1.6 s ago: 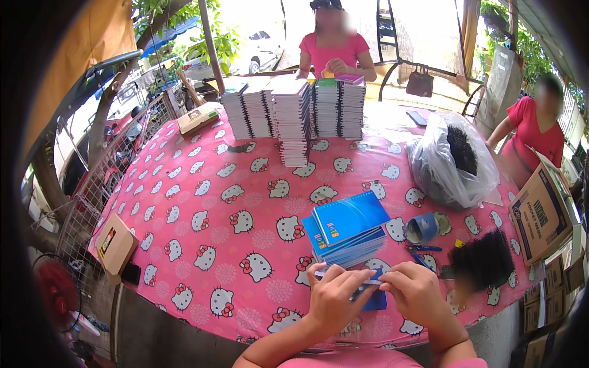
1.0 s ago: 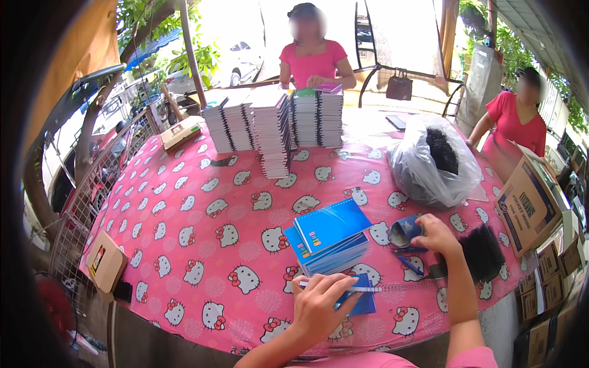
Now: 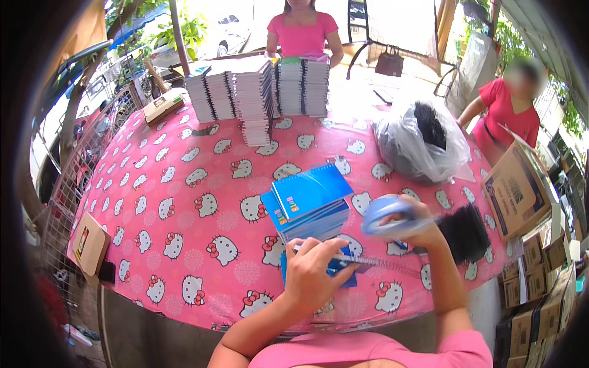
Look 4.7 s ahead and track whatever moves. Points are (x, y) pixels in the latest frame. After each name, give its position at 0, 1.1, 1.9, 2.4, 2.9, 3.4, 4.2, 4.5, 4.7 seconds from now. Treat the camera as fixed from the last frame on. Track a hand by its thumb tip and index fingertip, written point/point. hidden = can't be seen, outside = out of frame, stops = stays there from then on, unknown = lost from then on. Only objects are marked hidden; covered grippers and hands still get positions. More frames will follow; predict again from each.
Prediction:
blue slide sandal: (394, 217) (377, 196) (387, 198) stops
blue-handled pliers: (399, 245) (399, 245) (388, 236) (368, 298) (354, 311) (379, 293) (373, 297) stops
blue pocket notebook: (331, 259) (335, 266) (338, 263) (335, 258) (334, 254) (213, 253) stops
blue pocket notebook: hidden hidden hidden hidden hidden (340, 259) (325, 263) (340, 254) (333, 258)
black spiral coil: (377, 263) (341, 261) (360, 268) (357, 256) (357, 252) (199, 254) stops
left hand: (353, 263)/(346, 242) (302, 263)/(304, 250) (346, 297)/(341, 288) (339, 288)/(339, 279) (329, 290)/(341, 282) (212, 269)/(198, 264) (286, 272)/(273, 251) (298, 268)/(269, 235) (299, 269)/(272, 233)
right hand: (379, 237)/(383, 226) (382, 207)/(394, 192) (385, 244)/(396, 226) (364, 313)/(372, 285) (362, 311)/(351, 308) (385, 293)/(394, 275) (344, 257)/(350, 245) (356, 250)/(366, 238) (347, 256)/(359, 246)

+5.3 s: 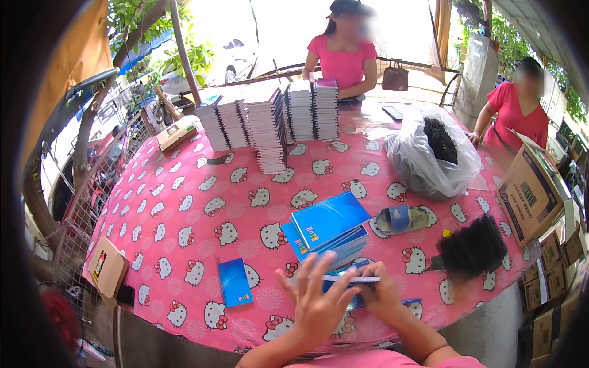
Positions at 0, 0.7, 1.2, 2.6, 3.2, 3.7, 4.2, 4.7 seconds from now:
blue slide sandal: (402, 219) (402, 219) (402, 219) (402, 219) (402, 219) (400, 220) (403, 211) (383, 257)
blue pocket notebook: (352, 280) (338, 278) (338, 275) (342, 278) (343, 277) (345, 283) (351, 282) (355, 286)
black spiral coil: hidden hidden (385, 275) (381, 279) (378, 280) (403, 287) (403, 280) (393, 285)
left hand: (347, 286)/(347, 272) (353, 283)/(352, 274) (357, 280)/(351, 271) (358, 284)/(354, 274) (357, 285)/(355, 274) (357, 288)/(352, 274) (368, 289)/(356, 277) (366, 289)/(358, 271)
right hand: (355, 288)/(365, 278) (439, 248)/(444, 242) (383, 278)/(384, 265) (376, 285)/(378, 272) (370, 282)/(376, 274) (402, 236)/(410, 222) (406, 227)/(416, 212) (395, 259)/(394, 242)

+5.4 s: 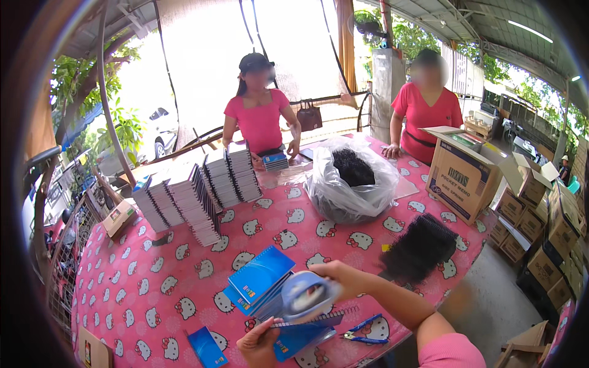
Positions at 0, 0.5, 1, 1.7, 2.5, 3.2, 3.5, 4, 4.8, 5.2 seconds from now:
blue slide sandal: (308, 294) (346, 283) stops
blue pocket notebook: (306, 329) (307, 324) (309, 330) (305, 338) (210, 347) stops
blue pocket notebook: hidden hidden hidden (289, 323) (314, 321) (287, 326) stops
black spiral coil: (318, 317) (309, 319) (311, 326) (260, 339) (222, 344) (218, 341) stops
black spiral coil: hidden hidden hidden hidden hidden hidden hidden hidden (333, 317) (320, 319)
left hand: (274, 329)/(265, 316) (279, 330)/(271, 321) (302, 337)/(296, 327) (309, 342)/(300, 336) (209, 338)/(190, 321) (297, 326)/(295, 323) (301, 327)/(299, 324) (310, 328)/(302, 324) (312, 326)/(302, 324) (307, 326)/(298, 322)
right hand: (317, 296)/(308, 281) (360, 282)/(355, 263) (311, 337)/(307, 321) (314, 335)/(305, 332) (318, 316)/(324, 305) (333, 304)/(336, 289) (391, 258)/(400, 251) (376, 256)/(381, 253) (325, 322)/(321, 318) (318, 323)/(317, 313)

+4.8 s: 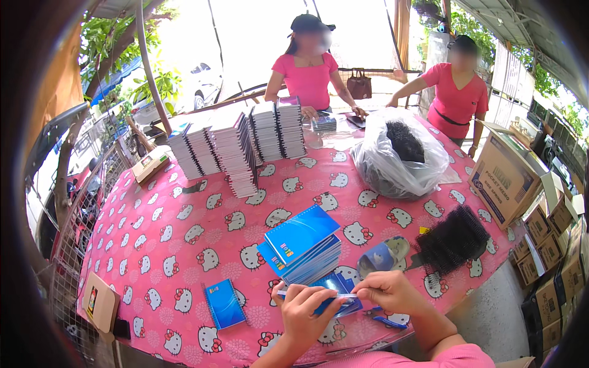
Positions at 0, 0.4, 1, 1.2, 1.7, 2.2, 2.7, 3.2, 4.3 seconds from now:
blue slide sandal: (384, 257) (384, 257) (384, 257) (384, 257) (378, 252) (375, 271) (359, 266) (372, 242) (378, 262)
blue pocket notebook: (319, 296) (319, 294) (319, 296) (318, 296) (325, 296) (327, 292) (328, 301) (335, 297) (317, 305)
black spiral coil: (366, 293) (354, 292) (348, 294) (343, 295) (373, 291) (346, 293) (356, 295) (341, 292) (320, 299)
left hand: (343, 299)/(333, 294) (337, 297)/(330, 292) (337, 298)/(331, 295) (336, 300)/(330, 295) (346, 300)/(335, 290) (353, 295)/(340, 283) (316, 301)/(302, 285) (306, 299)/(302, 289) (311, 304)/(307, 296)
right hand: (358, 296)/(354, 291) (351, 296)/(352, 285) (347, 296)/(351, 289) (344, 295)/(348, 290) (388, 264)/(391, 243) (376, 278)/(367, 249) (363, 284)/(352, 248) (382, 253)/(386, 227) (314, 308)/(308, 289)

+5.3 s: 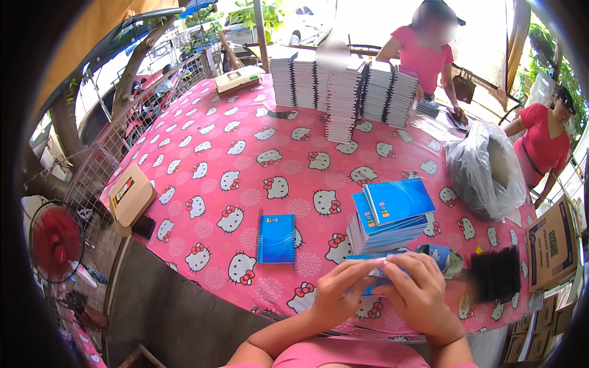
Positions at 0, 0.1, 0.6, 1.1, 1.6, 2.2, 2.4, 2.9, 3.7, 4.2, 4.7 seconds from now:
blue pocket notebook: (377, 269) (374, 279) (272, 238) (281, 240) stops
black spiral coil: hidden hidden hidden hidden hidden hidden hidden (429, 264) (411, 275) (412, 276) (428, 290)
left hand: (367, 276)/(373, 260) (340, 275)/(344, 257) (258, 251)/(250, 251) (353, 274)/(344, 240) (395, 277)/(395, 271) (401, 278)/(400, 269) (399, 279)/(398, 267) (403, 278)/(402, 267) (400, 276)/(402, 262) (397, 277)/(399, 265) (401, 282)/(400, 267)
right hand: (381, 284)/(389, 267) (390, 291)/(404, 269) (416, 269)/(423, 262) (408, 274)/(421, 266) (457, 260)/(462, 257) (476, 264)/(479, 255) (447, 264)/(453, 252) (421, 270)/(423, 259) (409, 279)/(416, 269) (408, 276)/(416, 273) (433, 279)/(449, 261)

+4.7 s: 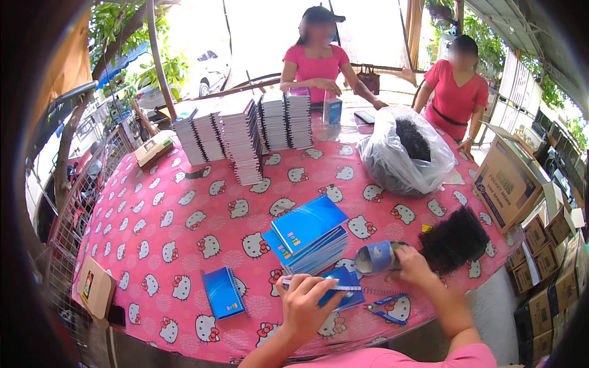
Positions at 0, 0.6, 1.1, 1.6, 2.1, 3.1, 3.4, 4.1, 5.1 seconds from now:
blue slide sandal: (380, 258) (421, 258) (351, 265) (375, 241) (373, 253) stops
blue-handled pliers: (385, 309) (385, 309) (385, 309) (385, 309) (377, 308) (359, 316) (358, 317) (396, 293) (396, 293)
blue pocket notebook: (322, 288) (333, 288) (333, 290) (343, 283) (340, 282) (333, 284) (324, 288) (227, 291) (223, 292)
blue pocket notebook: hidden hidden hidden (339, 297) (339, 297) (339, 297) (339, 297) (327, 292) (326, 291)
black spiral coil: (373, 291) (371, 289) (355, 289) (348, 276) (350, 274) (345, 282) (340, 283) hidden hidden
left hand: (342, 294)/(333, 282) (354, 290)/(343, 276) (317, 288)/(307, 272) (318, 291)/(314, 279) (331, 290)/(328, 286) (332, 309)/(334, 300) (317, 310)/(323, 305) (226, 276)/(220, 257) (329, 293)/(328, 276)
right hand: (387, 273)/(395, 252) (393, 269)/(381, 255) (359, 260)/(357, 244) (395, 256)/(395, 237) (375, 319)/(380, 294) (357, 324)/(367, 302) (363, 320)/(359, 310) (347, 287)/(357, 270) (340, 296)/(351, 282)

